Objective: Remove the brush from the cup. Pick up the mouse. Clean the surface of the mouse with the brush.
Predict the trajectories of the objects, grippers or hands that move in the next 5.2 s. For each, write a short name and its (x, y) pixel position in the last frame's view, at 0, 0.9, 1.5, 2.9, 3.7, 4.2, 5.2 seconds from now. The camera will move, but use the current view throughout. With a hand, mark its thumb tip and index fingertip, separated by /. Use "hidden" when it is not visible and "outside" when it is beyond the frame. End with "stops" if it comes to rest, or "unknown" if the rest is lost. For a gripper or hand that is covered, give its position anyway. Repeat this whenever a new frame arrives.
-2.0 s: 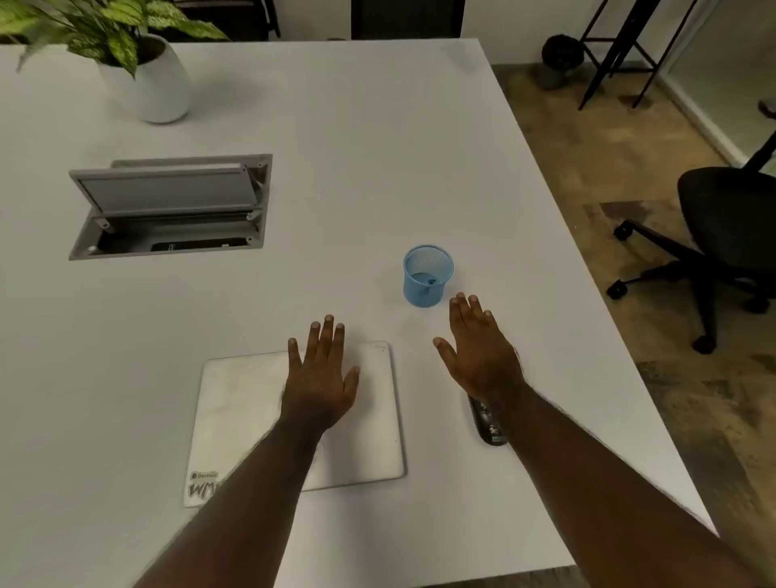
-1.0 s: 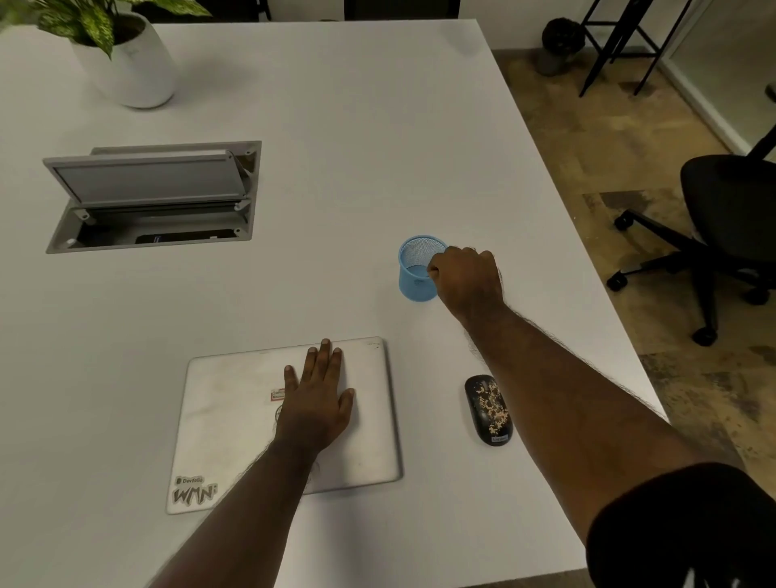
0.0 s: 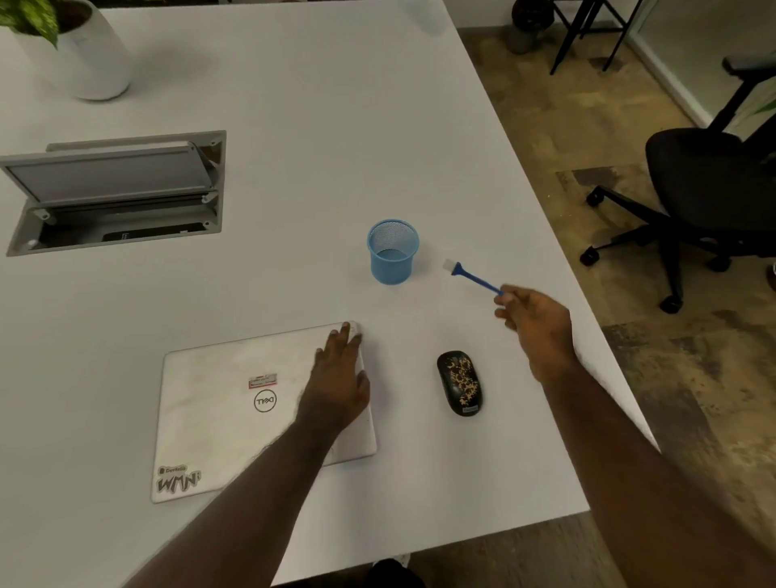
small blue brush: (477, 280) (486, 352) (491, 352) (640, 457) outside outside outside
black computer mouse: (460, 382) (461, 381) (471, 382) (523, 448) outside outside outside
left hand: (360, 373)/(355, 330) (441, 383)/(446, 379) (446, 381)/(456, 382) (491, 421)/(537, 429) outside outside outside
right hand: (505, 298)/(500, 289) (492, 371)/(493, 366) (510, 375)/(503, 367) (667, 504)/(652, 484) outside outside outside

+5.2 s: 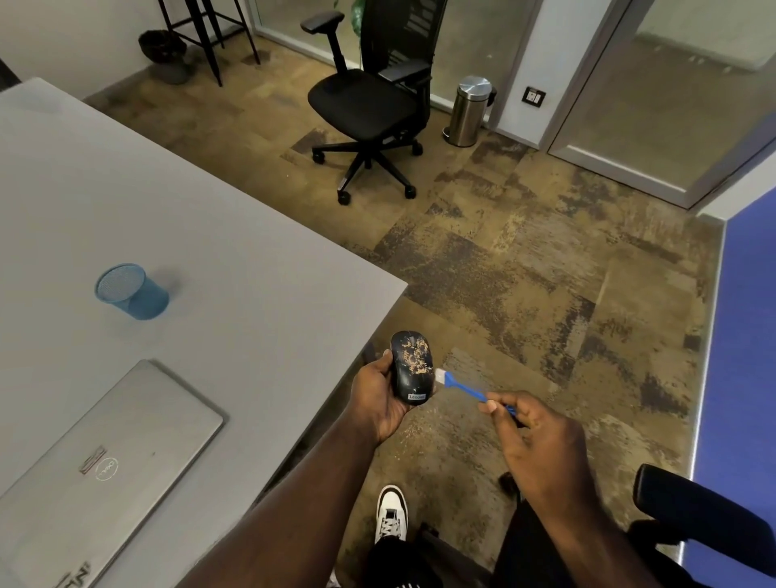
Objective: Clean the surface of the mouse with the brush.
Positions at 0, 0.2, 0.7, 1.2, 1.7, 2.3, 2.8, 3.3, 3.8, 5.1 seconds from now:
small blue brush: (474, 393) (458, 400) (477, 381) (488, 377) (495, 374) (472, 385) (459, 410) (473, 391) (473, 369) (493, 348)
black computer mouse: (412, 367) (415, 364) (423, 364) (425, 365) (426, 366) (424, 361) (423, 356) (426, 358) (432, 362) (434, 370)
left hand: (391, 356)/(418, 353) (394, 355)/(421, 352) (401, 353)/(428, 352) (402, 354)/(430, 352) (403, 354)/(431, 352) (401, 352)/(431, 350) (400, 345)/(429, 343) (403, 348)/(430, 346) (408, 350)/(437, 349) (412, 357)/(439, 356)
right hand: (491, 407)/(488, 396) (479, 414)/(472, 404) (497, 397)/(490, 383) (507, 391)/(502, 383) (511, 390)/(508, 379) (496, 408)/(487, 392) (490, 427)/(476, 410) (499, 410)/(491, 394) (494, 385)/(488, 372) (511, 360)/(506, 348)

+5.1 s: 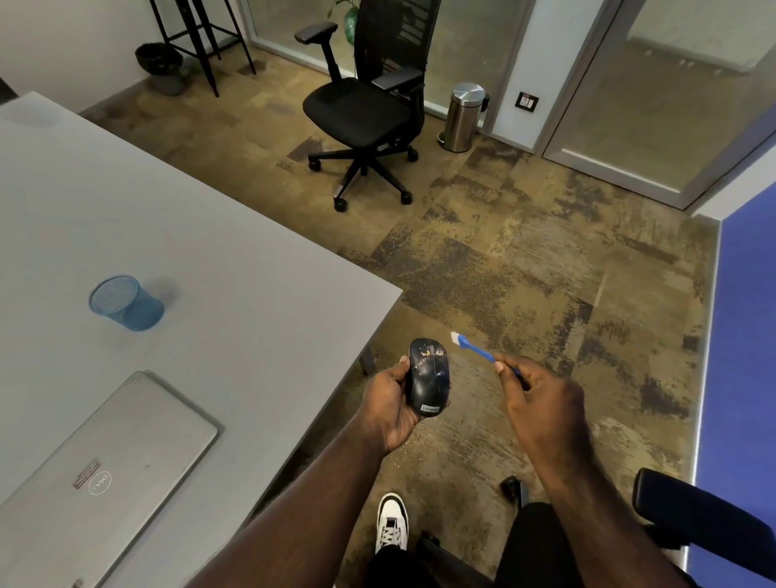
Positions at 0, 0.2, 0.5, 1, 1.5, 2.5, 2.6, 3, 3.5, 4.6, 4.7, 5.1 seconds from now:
small blue brush: (485, 354) (473, 363) (484, 350) (477, 351) (472, 371) (489, 354) (480, 363) (473, 369) (468, 397) (471, 349) (479, 355) (476, 364)
black computer mouse: (428, 377) (429, 377) (430, 377) (431, 372) (424, 363) (425, 361) (426, 360) (421, 358) (410, 351) (426, 362) stops
left hand: (406, 364)/(433, 363) (407, 363)/(435, 363) (408, 364)/(437, 363) (407, 360)/(437, 359) (400, 351)/(429, 349) (401, 349)/(428, 347) (403, 348)/(431, 346) (399, 346)/(427, 343) (388, 341)/(417, 337) (404, 348)/(435, 348) stops
right hand: (502, 367)/(498, 354) (497, 371)/(486, 359) (506, 358)/(497, 346) (501, 356)/(491, 345) (499, 375)/(487, 365) (514, 367)/(505, 353) (506, 375)/(495, 362) (501, 382)/(488, 369) (502, 413)/(486, 396) (497, 363)/(486, 349) (504, 360)/(495, 349) (511, 375)/(494, 362)

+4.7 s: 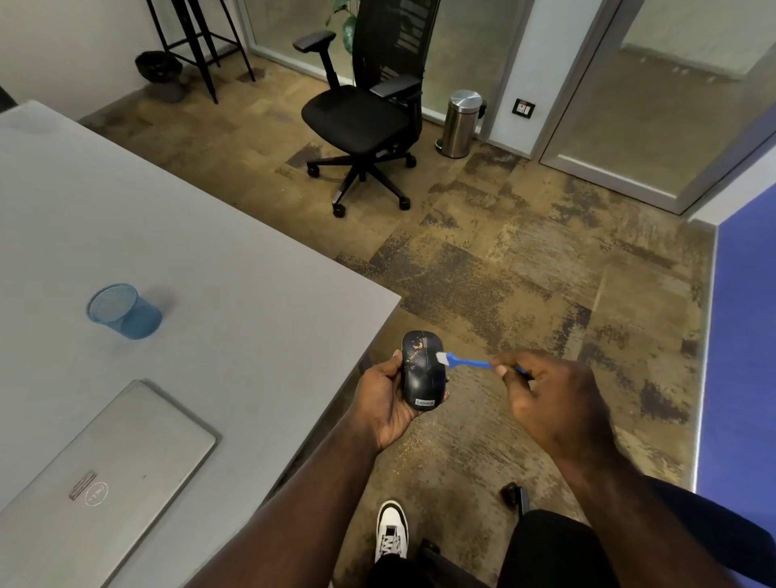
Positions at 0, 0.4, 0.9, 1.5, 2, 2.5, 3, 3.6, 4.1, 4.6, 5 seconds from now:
small blue brush: (478, 364) (474, 373) (478, 368) (461, 359) (470, 371) (475, 375) (483, 372) (456, 374) (452, 372) (463, 382) (457, 374)
left hand: (401, 357)/(432, 356) (401, 359)/(432, 358) (402, 359)/(433, 359) (410, 362)/(436, 360) (413, 361)/(437, 357) (414, 361)/(439, 357) (415, 359)/(439, 355) (413, 355)/(437, 351) (411, 354)/(434, 349) (403, 352)/(425, 343) (404, 350)/(427, 341)
right hand: (502, 369)/(494, 357) (509, 384)/(493, 371) (506, 374)/(493, 364) (499, 367)/(472, 354) (517, 376)/(480, 363) (519, 378)/(487, 364) (528, 382)/(499, 365) (497, 413)/(470, 386) (491, 403)/(466, 382) (495, 391)/(468, 373) (493, 394)/(469, 375)

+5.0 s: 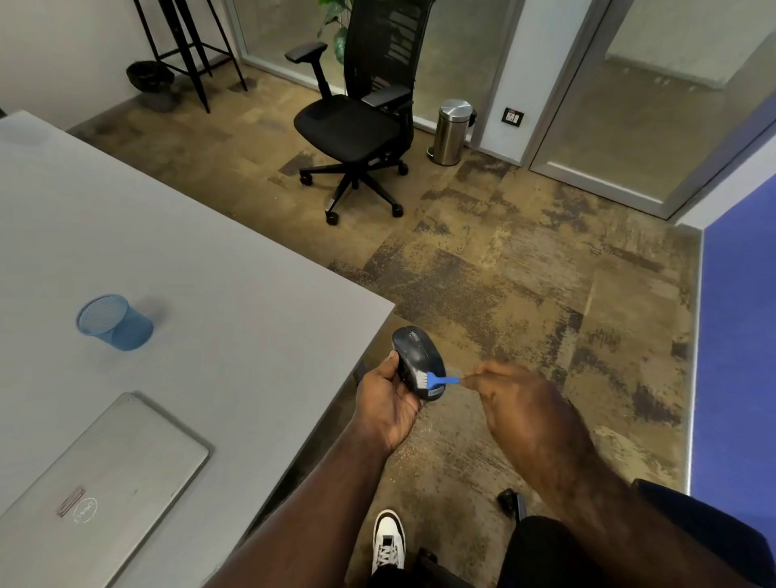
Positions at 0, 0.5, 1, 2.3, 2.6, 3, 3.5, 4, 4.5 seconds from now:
small blue brush: (451, 381) (467, 390) (474, 388) (456, 353) (448, 368) (447, 376) (463, 348) (477, 340) (472, 365)
black computer mouse: (418, 363) (422, 365) (416, 364) (428, 379) (432, 382) (437, 384) (441, 385) (441, 383) (434, 378)
left hand: (398, 358)/(420, 348) (400, 360)/(421, 352) (393, 358)/(418, 352) (404, 363)/(433, 363) (416, 394)/(442, 364) (434, 411)/(454, 368) (438, 415)/(456, 371) (433, 411)/(458, 367) (428, 404)/(449, 358)
right hand: (487, 401)/(463, 382) (500, 402)/(478, 387) (507, 405)/(485, 390) (467, 354)/(463, 348) (461, 365)/(454, 360) (459, 369)/(451, 365) (480, 343)/(470, 337) (494, 341)/(484, 334) (486, 370)/(477, 365)

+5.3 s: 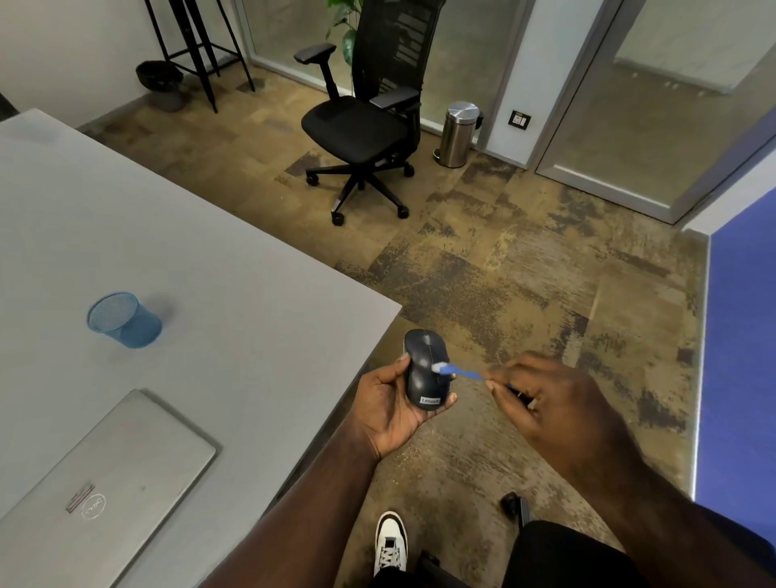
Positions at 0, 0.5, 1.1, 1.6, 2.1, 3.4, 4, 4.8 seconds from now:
small blue brush: (472, 375) (474, 407) (477, 389) (473, 345) (475, 336) (466, 335) (466, 335) (472, 356)
black computer mouse: (427, 370) (414, 364) (416, 371) (411, 368) (414, 369) (438, 373) (440, 375) (445, 379)
left hand: (414, 359)/(441, 351) (401, 351)/(431, 346) (405, 358)/(434, 354) (401, 356)/(432, 354) (403, 356)/(438, 354) (425, 369)/(452, 355) (430, 373)/(452, 353) (446, 392)/(458, 363)
right hand: (491, 387)/(478, 374) (487, 414)/(477, 404) (488, 397)/(478, 387) (488, 349)/(479, 342) (486, 339)/(477, 329) (475, 334)/(467, 328) (477, 330)/(470, 326) (482, 352)/(474, 352)

